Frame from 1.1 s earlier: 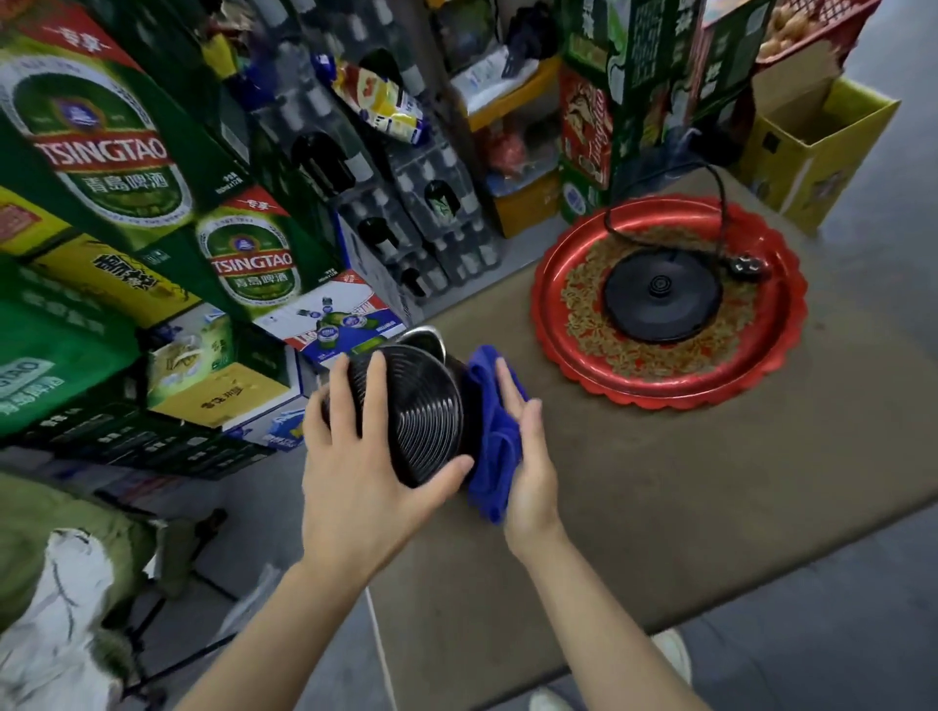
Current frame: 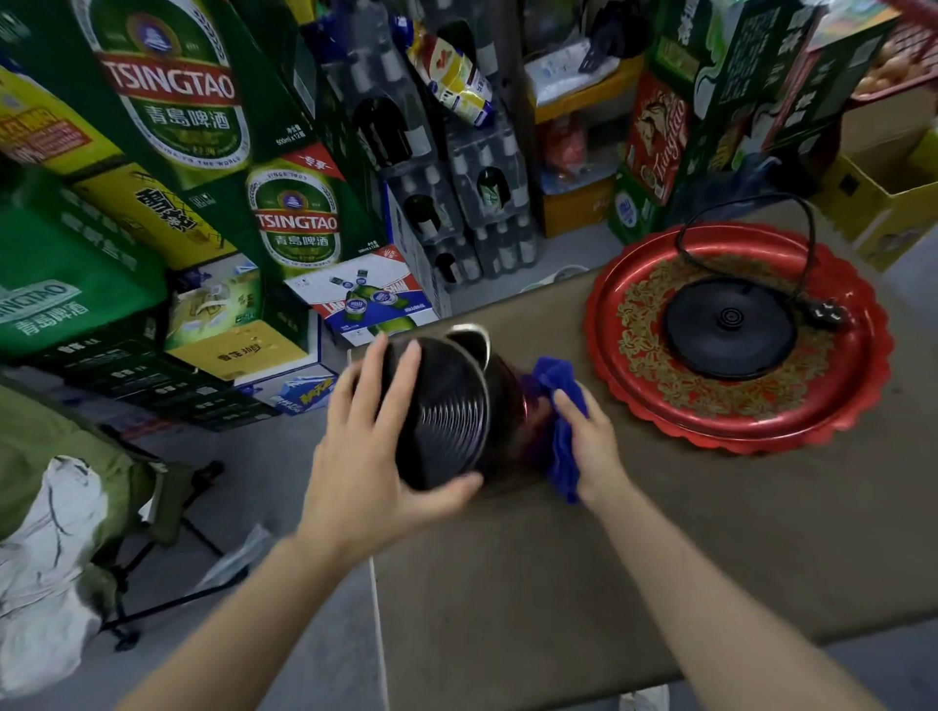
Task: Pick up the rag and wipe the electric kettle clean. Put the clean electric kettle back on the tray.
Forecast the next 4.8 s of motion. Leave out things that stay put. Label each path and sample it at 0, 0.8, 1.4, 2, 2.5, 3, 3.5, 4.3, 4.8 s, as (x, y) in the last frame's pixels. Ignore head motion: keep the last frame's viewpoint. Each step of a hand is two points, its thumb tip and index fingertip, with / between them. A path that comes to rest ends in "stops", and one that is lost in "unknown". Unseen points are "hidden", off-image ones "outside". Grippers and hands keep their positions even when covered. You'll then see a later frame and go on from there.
red and black electric kettle: (466, 415) (463, 297) (478, 344) (498, 413) (499, 432) (484, 422) (661, 329) (795, 251) (763, 272)
blue rag: (558, 422) (491, 349) (506, 452) (739, 474) (835, 573) (811, 555) stops
left hand: (476, 476)/(417, 341) (508, 238)/(474, 234) (496, 248)/(441, 230) (537, 393)/(493, 276) (528, 419)/(501, 288) (419, 433)/(405, 382) (593, 335)/(572, 259) (747, 260)/(726, 198) (636, 296)/(620, 261)
right hand: (547, 396)/(548, 378) (448, 390)/(444, 344) (518, 433)/(546, 421) (762, 556)/(752, 472) (675, 509)/(718, 467) (497, 438)/(584, 366) (687, 342)/(782, 278) (826, 254)/(931, 189) (873, 309)/(924, 267)

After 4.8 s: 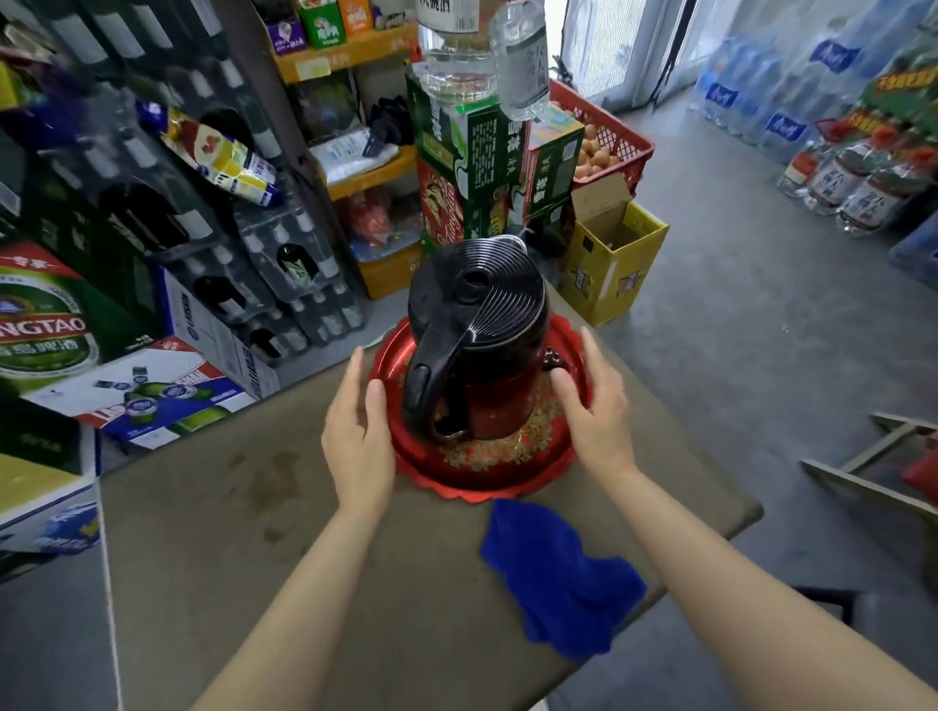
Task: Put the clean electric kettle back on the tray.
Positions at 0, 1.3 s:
red and black electric kettle: (481, 344) (264, 398)
round red tray: (481, 432) (250, 513)
left hand: (373, 384)/(358, 351) (164, 541)/(111, 537)
right hand: (553, 368)/(583, 329) (378, 422)/(395, 384)

